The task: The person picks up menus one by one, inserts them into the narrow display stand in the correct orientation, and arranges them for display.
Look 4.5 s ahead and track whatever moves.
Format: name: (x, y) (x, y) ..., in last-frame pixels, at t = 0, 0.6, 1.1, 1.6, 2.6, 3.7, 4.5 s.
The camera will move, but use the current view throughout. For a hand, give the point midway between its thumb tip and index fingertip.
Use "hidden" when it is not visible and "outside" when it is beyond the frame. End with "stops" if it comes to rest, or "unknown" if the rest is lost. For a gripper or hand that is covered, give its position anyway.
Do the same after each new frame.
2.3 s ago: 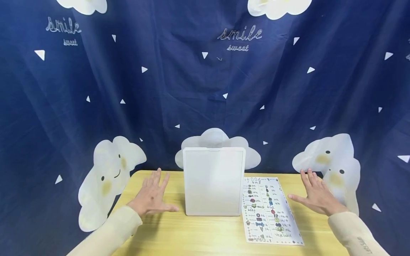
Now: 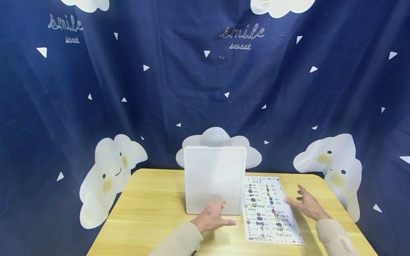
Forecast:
hand-drawn paper food menu: (268, 208) (268, 208) (268, 208) (269, 208) (266, 208) (263, 204) (267, 198)
left hand: (229, 214) (238, 216) (243, 221) (245, 223) (246, 218) (243, 216) (246, 221)
right hand: (292, 193) (288, 198) (286, 202) (286, 207) (285, 206) (285, 208) (286, 203)

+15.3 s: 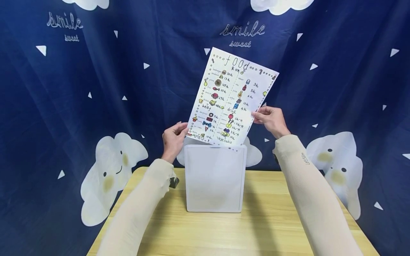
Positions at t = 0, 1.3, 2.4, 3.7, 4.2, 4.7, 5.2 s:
hand-drawn paper food menu: (230, 101) (225, 106) (225, 107) (223, 108) (222, 111) (221, 113) (221, 114)
left hand: (186, 126) (188, 135) (187, 134) (189, 128) stops

